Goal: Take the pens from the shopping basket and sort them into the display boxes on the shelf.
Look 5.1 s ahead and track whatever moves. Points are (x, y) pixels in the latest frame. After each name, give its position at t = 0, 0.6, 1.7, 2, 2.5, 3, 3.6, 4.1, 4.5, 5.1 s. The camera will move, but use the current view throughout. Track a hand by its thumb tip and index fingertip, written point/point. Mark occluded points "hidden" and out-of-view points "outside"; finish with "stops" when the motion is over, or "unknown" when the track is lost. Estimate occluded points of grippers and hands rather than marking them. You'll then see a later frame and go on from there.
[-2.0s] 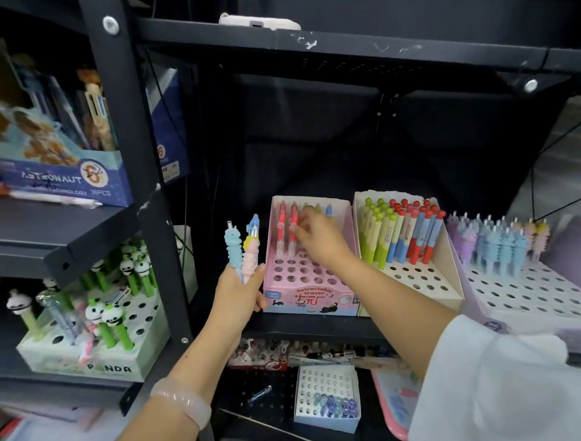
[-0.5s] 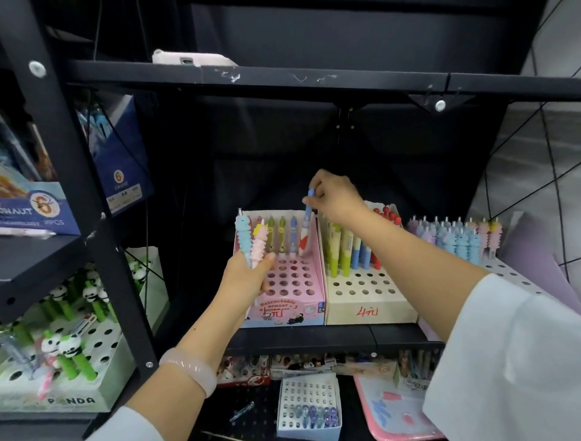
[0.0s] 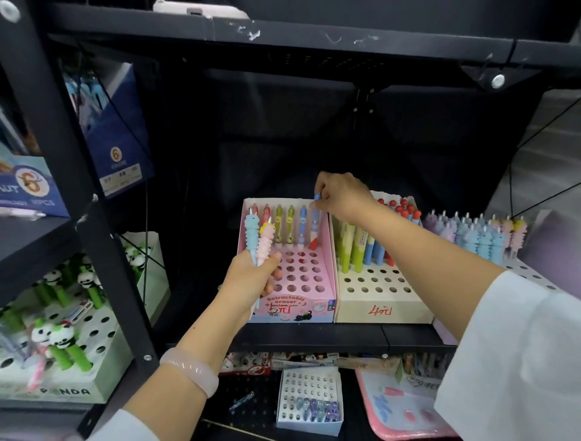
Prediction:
pink unicorn pen: (264, 246) (265, 242) (517, 242) (551, 231) (514, 237) (514, 239) hidden hidden hidden hidden
blue unicorn pen: (252, 237) (252, 233) (444, 248) (471, 234) (473, 237) (468, 233) (504, 245) (482, 254) (475, 259) (475, 259)
left hand: (275, 252)/(276, 252) (278, 248)/(277, 247) (432, 261)/(447, 265) (463, 250)/(473, 249) (468, 258)/(475, 256) (466, 254)/(467, 250) (472, 259)/(465, 235) (462, 268)/(460, 249) (494, 298)/(502, 283) outside
right hand: (310, 202)/(318, 195) (285, 191)/(288, 194) (529, 217)/(518, 228) (566, 213)/(561, 222) (506, 224)/(512, 228) (523, 233)/(518, 228) (501, 228)/(514, 230) (473, 246)/(491, 248) (507, 270)/(501, 265) outside

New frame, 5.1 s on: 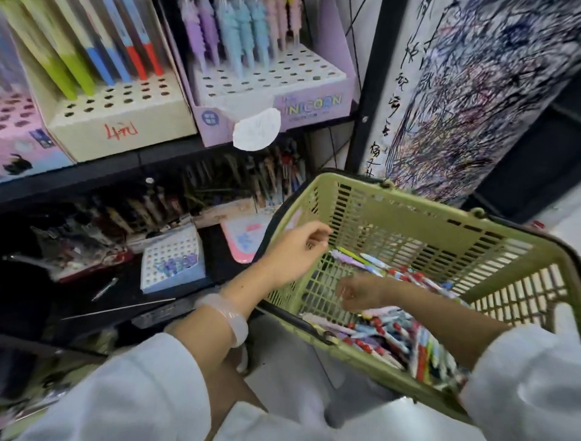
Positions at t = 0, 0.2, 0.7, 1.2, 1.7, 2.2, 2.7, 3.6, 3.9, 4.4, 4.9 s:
green and cream pen: hidden hidden hidden (358, 274) (330, 178) (222, 82) outside (29, 53) stops
pink unicorn pen: hidden hidden hidden hidden (331, 152) (192, 59) outside outside outside outside (287, 8)
purple unicorn pen: hidden hidden hidden hidden (312, 189) (176, 95) outside outside (46, 38) (164, 1) outside
pink unicorn pen: hidden (321, 324) (326, 325) (350, 283) (304, 230) (184, 155) outside outside (51, 99) (150, 51) (173, 43)
left hand: (326, 239)/(333, 231) (324, 248)/(334, 242) (323, 243)/(333, 239) (317, 239)/(323, 230) (327, 216)/(325, 224) (204, 118)/(212, 140) outside/(14, 96) outside (68, 58)/(92, 73) (168, 23)/(175, 35) (192, 14)/(201, 17)
right hand: (341, 303)/(340, 299) (334, 338)/(329, 323) (331, 344)/(327, 332) (338, 268)/(342, 268) (309, 158)/(307, 173) (219, 55)/(214, 74) outside outside outside outside outside

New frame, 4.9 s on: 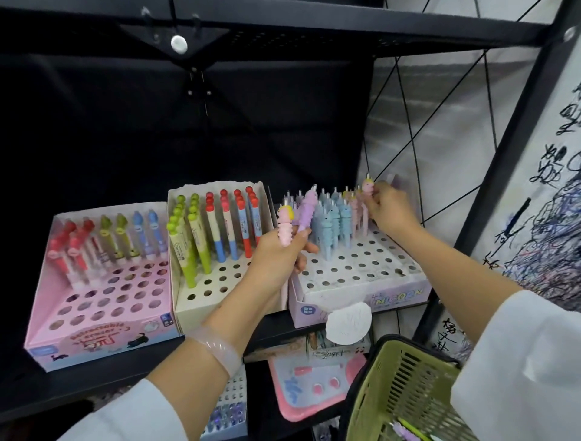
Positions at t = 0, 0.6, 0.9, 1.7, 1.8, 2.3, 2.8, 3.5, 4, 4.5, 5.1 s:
purple unicorn pen: (306, 214) (311, 217) (322, 204) (308, 227) stops
pink unicorn pen: (285, 246) (290, 252) (250, 254) (268, 238) (285, 236) (389, 199) (375, 214) stops
left hand: (304, 228)/(311, 231) (309, 231)/(315, 233) (271, 241)/(264, 248) (270, 235)/(274, 235) (286, 231)/(291, 233) (325, 230)/(323, 206) (325, 235)/(326, 212) (405, 404)/(415, 388) (401, 421)/(409, 409) (399, 421)/(409, 416) (396, 422)/(410, 419)
right hand: (361, 191)/(368, 196) (307, 202)/(304, 205) (322, 176)/(330, 177) (302, 205)/(306, 187) (289, 212)/(282, 212) (393, 178)/(394, 178) (374, 209)/(375, 209) (415, 396)/(407, 392) outside/(419, 433) outside outside

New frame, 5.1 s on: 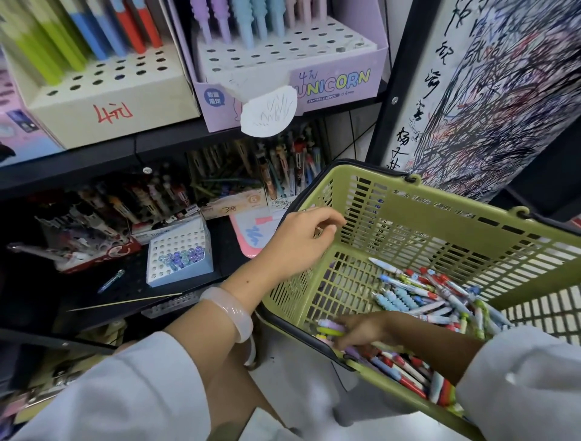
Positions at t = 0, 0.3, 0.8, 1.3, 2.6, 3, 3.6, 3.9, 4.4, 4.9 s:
green and cream pen: (334, 332) (341, 324) (401, 202) (362, 88) outside outside outside (24, 6) (14, 0) outside
purple unicorn pen: hidden hidden hidden hidden outside outside outside outside outside (44, 8)
pink unicorn pen: (335, 344) (332, 342) (370, 188) (315, 40) outside outside outside outside outside outside
left hand: (332, 223)/(347, 221) (332, 222)/(349, 220) (380, 216)/(371, 186) (346, 96)/(352, 101) outside outside outside outside outside outside/(76, 5)
right hand: (333, 347)/(329, 325) (337, 352)/(335, 337) (360, 181)/(364, 189) (340, 27)/(323, 60) (43, 14)/outside outside (54, 44)/(73, 54) (51, 44)/(71, 57) (33, 27)/(48, 24) outside

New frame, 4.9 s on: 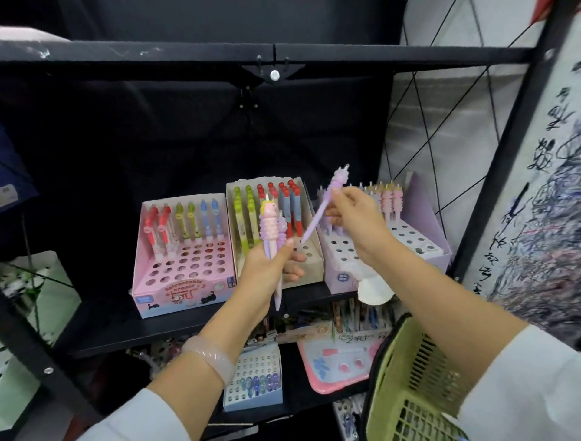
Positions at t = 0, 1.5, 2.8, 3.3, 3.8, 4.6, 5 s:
purple unicorn pen: (281, 241) (311, 242) (344, 211) hidden hidden hidden hidden
purple unicorn pen: hidden (287, 238) (279, 233) (303, 225) (386, 179) (340, 226) (340, 226)
pink unicorn pen: (271, 232) (292, 227) (292, 228) (316, 222) (330, 224) (323, 216) (405, 196)
left hand: (291, 237)/(296, 240) (311, 238)/(315, 237) (288, 241)/(296, 247) (310, 234)/(319, 241) (328, 235)/(334, 244) (320, 232)/(327, 231) (362, 217)/(360, 195)
right hand: (331, 189)/(324, 197) (313, 220)/(307, 232) (346, 209)/(350, 178) (333, 201)/(324, 206) (399, 156)/(393, 162) (334, 199)/(333, 198) (410, 174)/(409, 179)

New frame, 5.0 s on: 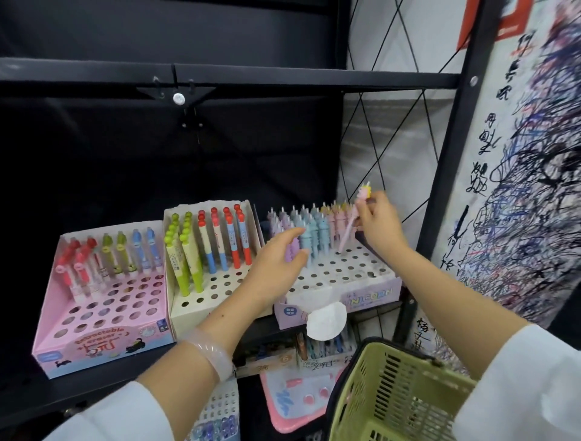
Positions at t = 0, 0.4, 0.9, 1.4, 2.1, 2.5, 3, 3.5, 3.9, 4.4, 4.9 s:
pink unicorn pen: (354, 218) (339, 224) (344, 228) hidden hidden hidden hidden hidden hidden hidden hidden
blue unicorn pen: hidden hidden hidden hidden hidden hidden (413, 423) (368, 331) (333, 267) (324, 233) (316, 243)
blue unicorn pen: hidden hidden hidden hidden hidden hidden (406, 424) (355, 329) (299, 282) (266, 264) (271, 251)
blue unicorn pen: hidden hidden hidden hidden hidden hidden (403, 411) (350, 323) (289, 271) (251, 261) (254, 252)
left hand: (306, 245)/(305, 220) (305, 242)/(307, 219) (314, 250)/(316, 226) (404, 419)/(409, 399) outside/(403, 437) outside/(403, 438) outside/(401, 405) (361, 338)/(362, 352) (300, 283)/(316, 298) (264, 276)/(270, 281) (266, 267)/(275, 272)
right hand: (357, 195)/(358, 200) (338, 211)/(342, 209) (344, 233)/(343, 223) outside outside outside (390, 400)/(395, 396) (359, 307)/(343, 298) (344, 244)/(336, 247) (322, 222)/(328, 225) (309, 226)/(313, 220)

